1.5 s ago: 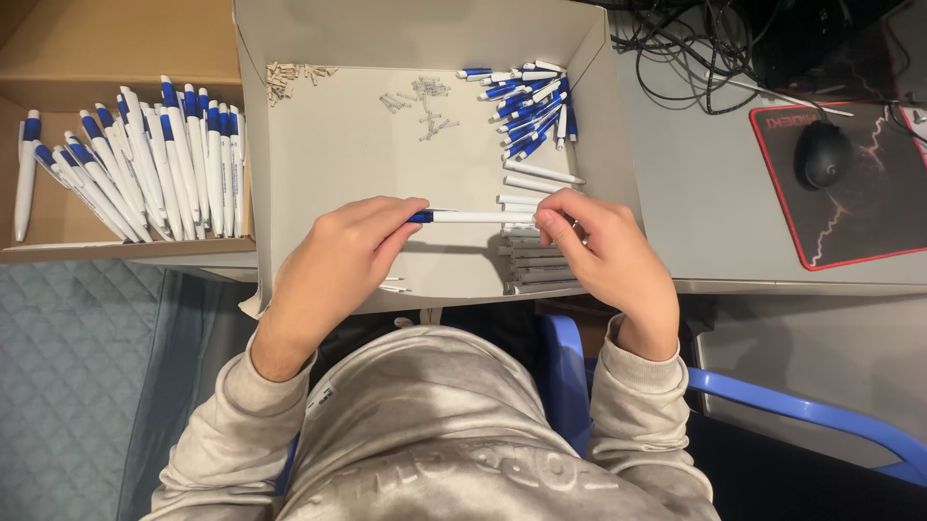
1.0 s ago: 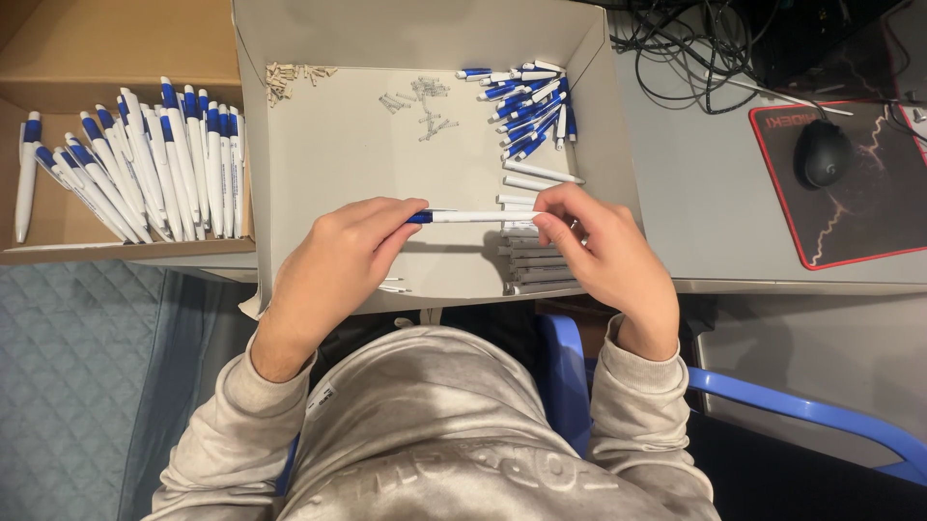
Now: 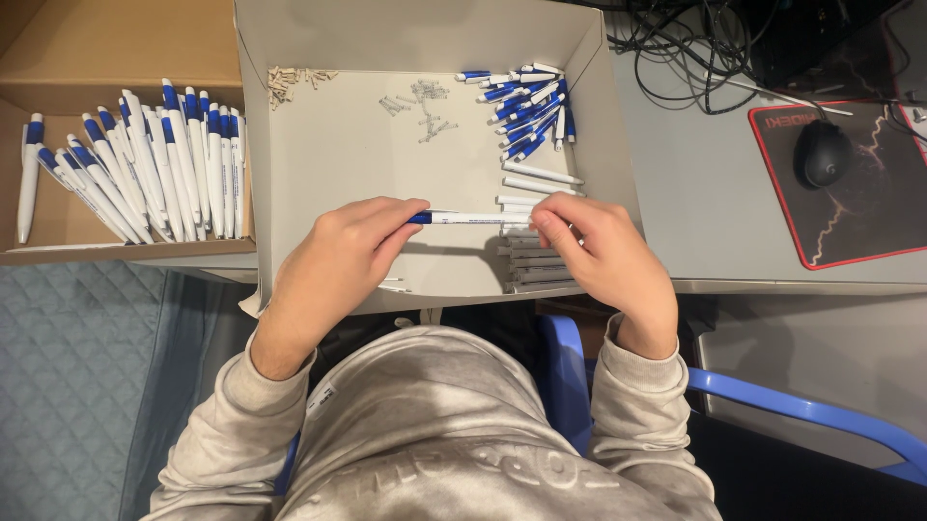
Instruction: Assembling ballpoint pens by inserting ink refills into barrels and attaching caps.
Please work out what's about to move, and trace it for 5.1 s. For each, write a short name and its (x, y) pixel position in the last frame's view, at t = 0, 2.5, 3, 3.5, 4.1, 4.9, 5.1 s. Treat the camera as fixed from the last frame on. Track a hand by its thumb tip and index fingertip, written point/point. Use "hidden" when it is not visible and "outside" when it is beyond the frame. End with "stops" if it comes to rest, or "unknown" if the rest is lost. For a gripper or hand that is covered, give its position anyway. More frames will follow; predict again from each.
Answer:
white pen with blue cap: (475, 219) hidden (78, 175) hidden hidden hidden hidden
right hand: (541, 212)/(532, 233) (547, 226)/(546, 221) (549, 223)/(548, 226) (547, 228)/(555, 231) (520, 292)/(504, 276) (549, 259)/(548, 262) (546, 261)/(545, 262)

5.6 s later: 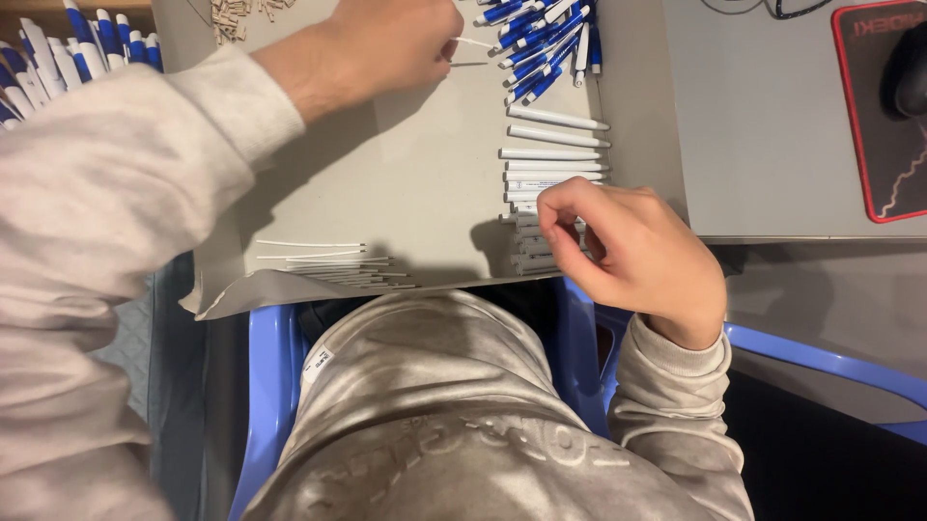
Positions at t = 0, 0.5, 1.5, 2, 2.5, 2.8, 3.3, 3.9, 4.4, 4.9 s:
thin white ink refill: (466, 41) outside (536, 141) (528, 147) (523, 156) (526, 159) (529, 177) (413, 131) (351, 133) (365, 116)
small metal spring: hidden hidden (555, 188) (558, 192) (575, 159) (576, 160) (551, 181) (437, 131) (375, 132) (387, 119)
white pen barrel: (558, 117) (558, 117) (558, 117) (558, 117) (558, 117) (558, 117) (558, 117) (558, 117) (524, 123) (481, 131)
left hand: (427, 56)/(432, 59) (473, 35)/(466, 34) (560, 195)/(546, 204) (557, 178)/(536, 195) (496, 154)/(510, 190) (499, 157)/(512, 193) (519, 181)/(520, 199) (404, 138)/(393, 137) (315, 140)/(337, 130) (304, 119)/(341, 111)
right hand: (562, 226)/(556, 228) (564, 219)/(558, 220) (562, 197)/(561, 185) (567, 195)/(573, 199) (595, 169)/(606, 166) (596, 170)/(607, 166) (569, 183)/(571, 184) (618, 104)/(601, 103) (586, 107)/(579, 123) (502, 159)/(511, 150)

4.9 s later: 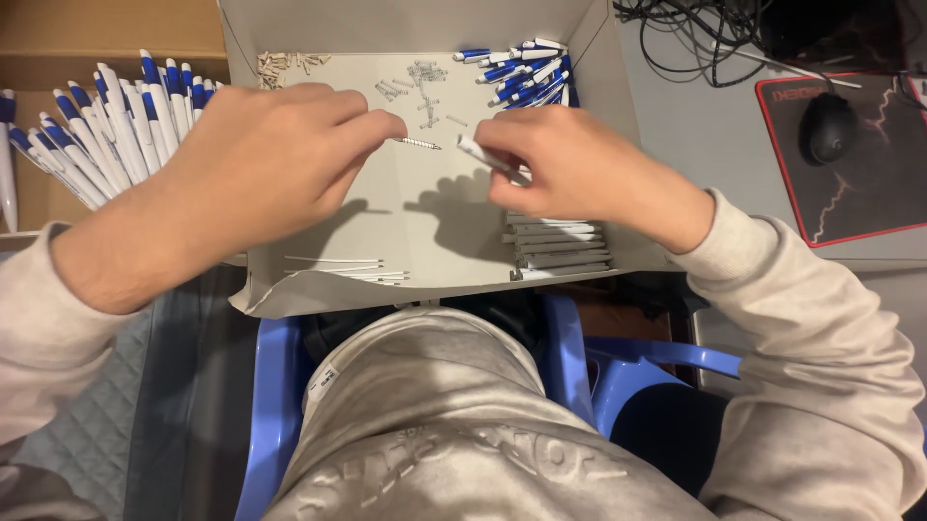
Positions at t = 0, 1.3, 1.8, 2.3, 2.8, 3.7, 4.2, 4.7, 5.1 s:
white pen barrel: (490, 158) (449, 178) (445, 186) stops
small beige plastic click piece: hidden hidden hidden (328, 57) (366, 93) (443, 166) stops
left hand: (355, 141)/(383, 136) (267, 64)/(286, 54) (260, 59)/(271, 69) (328, 58)/(310, 58) (427, 165)/(447, 153) (423, 165)/(443, 162) (411, 174)/(457, 169) (394, 174)/(451, 171) (424, 178)/(442, 164)
right hand: (508, 179)/(516, 171) (454, 188)/(443, 187) (447, 200)/(434, 202) (443, 197)/(432, 198) (443, 198)/(431, 197) (444, 199)/(431, 198) stops

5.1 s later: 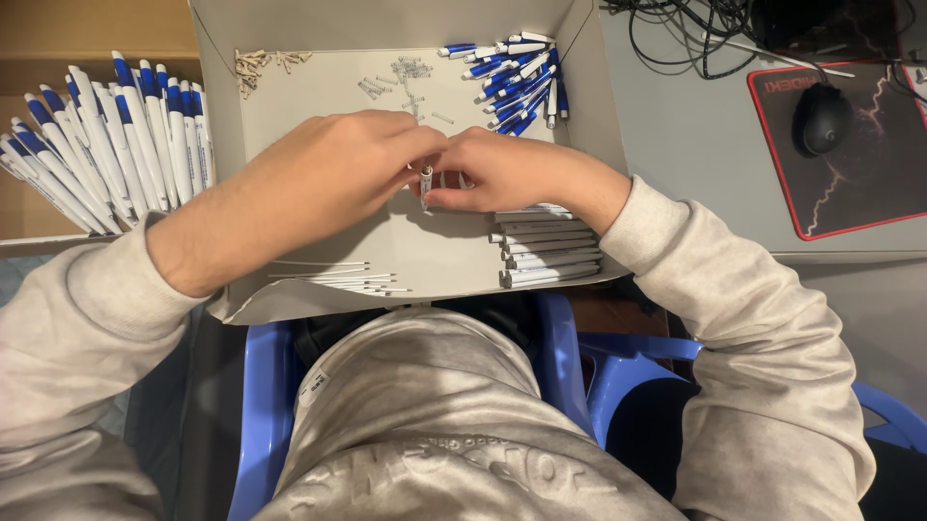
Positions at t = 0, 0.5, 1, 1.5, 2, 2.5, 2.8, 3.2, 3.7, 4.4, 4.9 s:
white pen barrel: (426, 187) (426, 186) (426, 186) (426, 186) (428, 187) (429, 187) (430, 188) (428, 179) (426, 164) (431, 177) (449, 137)
small beige plastic click piece: (427, 169) (427, 170) (428, 170) (428, 170) (430, 171) (431, 173) (431, 175) (430, 166) (414, 134) hidden hidden
blue pen cap with white button: hidden hidden hidden hidden hidden hidden (485, 64) (470, 41) (368, 87) (399, 126) (391, 142)
left hand: (407, 176)/(426, 161) (362, 256)/(364, 236) (338, 283)/(343, 278) (336, 281)/(345, 268) (284, 63)/(291, 58) (464, 75)/(453, 58) (467, 73)/(451, 66) (450, 52)/(454, 48) (333, 65)/(352, 63) (380, 113)/(386, 110) (375, 157)/(379, 140)
right hand: (428, 201)/(424, 200) (427, 198)/(423, 205) (430, 196)/(431, 205) (429, 196)/(432, 206) (430, 202)/(423, 208) (432, 202)/(423, 205) (436, 200)/(422, 206) (424, 195)/(429, 200) (426, 182)/(444, 191) (424, 188)/(457, 186) (424, 151)/(405, 139)

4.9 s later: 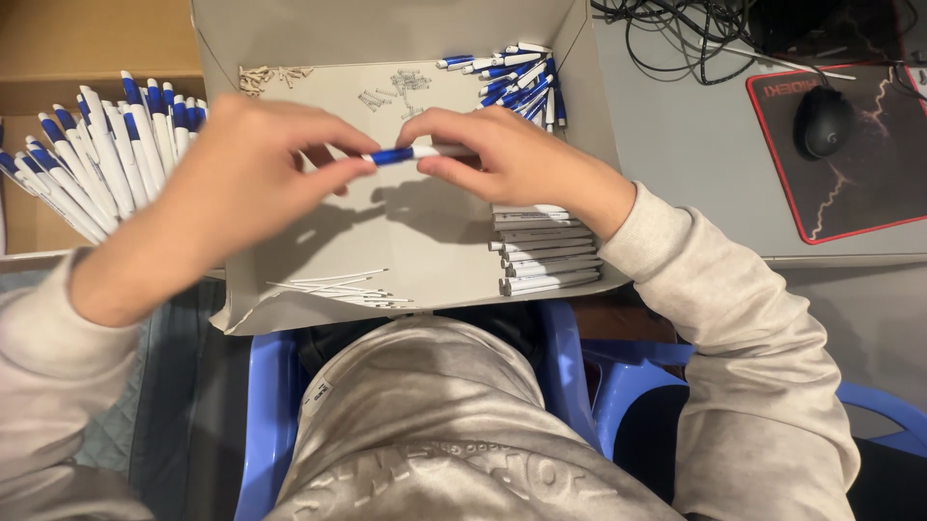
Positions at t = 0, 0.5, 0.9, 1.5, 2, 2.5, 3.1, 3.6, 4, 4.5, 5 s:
white pen barrel: (446, 151) (453, 166) (447, 179) (450, 180) (451, 180) (453, 176) (446, 186) (445, 180) (440, 179) (445, 185) (445, 189)
blue pen cap with white button: (390, 156) (403, 173) (405, 188) (408, 190) (409, 193) (411, 189) (406, 194) (393, 186) (387, 187) (387, 198) (387, 199)
left hand: (374, 171)/(378, 154) (383, 188)/(373, 162) (326, 264)/(314, 204) (269, 134)/(273, 99) (305, 194)/(325, 99) unknown
right hand: (422, 165)/(403, 153) (412, 183)/(406, 179) (411, 192)/(397, 191) (418, 191)/(404, 193) (419, 194)/(403, 190) (419, 195)/(406, 192) (420, 197)/(408, 197) (435, 191)/(400, 190) (426, 188)/(395, 171) (427, 196)/(425, 187) (427, 201)/(423, 192)

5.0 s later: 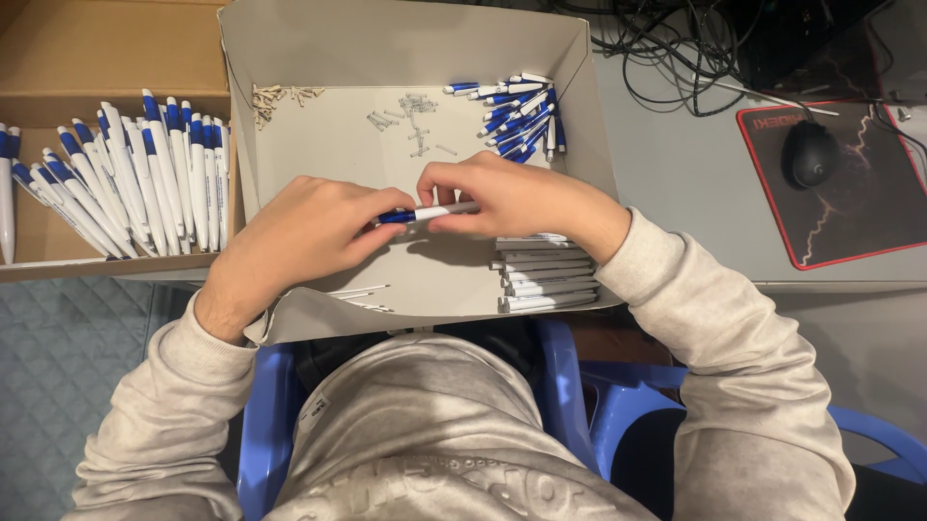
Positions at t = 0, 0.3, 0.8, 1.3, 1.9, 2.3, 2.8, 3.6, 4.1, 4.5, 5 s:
white pen barrel: (452, 208) (442, 211) (447, 202) (436, 198) (455, 206) (457, 199) stops
blue pen cap with white button: (395, 217) (396, 219) (389, 208) (389, 199) (386, 212) stops
left hand: (395, 229)/(397, 219) (397, 231)/(401, 219) (392, 216)/(396, 208) (388, 206)/(404, 197) (391, 219)/(409, 208) (385, 216)/(404, 206) stops
right hand: (434, 219)/(430, 211) (432, 216)/(428, 217) (437, 213)/(431, 206) (440, 204)/(431, 195) (501, 208)/(489, 197) (505, 203)/(496, 190) (505, 187)/(499, 207) (502, 185)/(498, 204) (508, 187)/(498, 197) (506, 190)/(493, 180) (505, 180)/(502, 202)

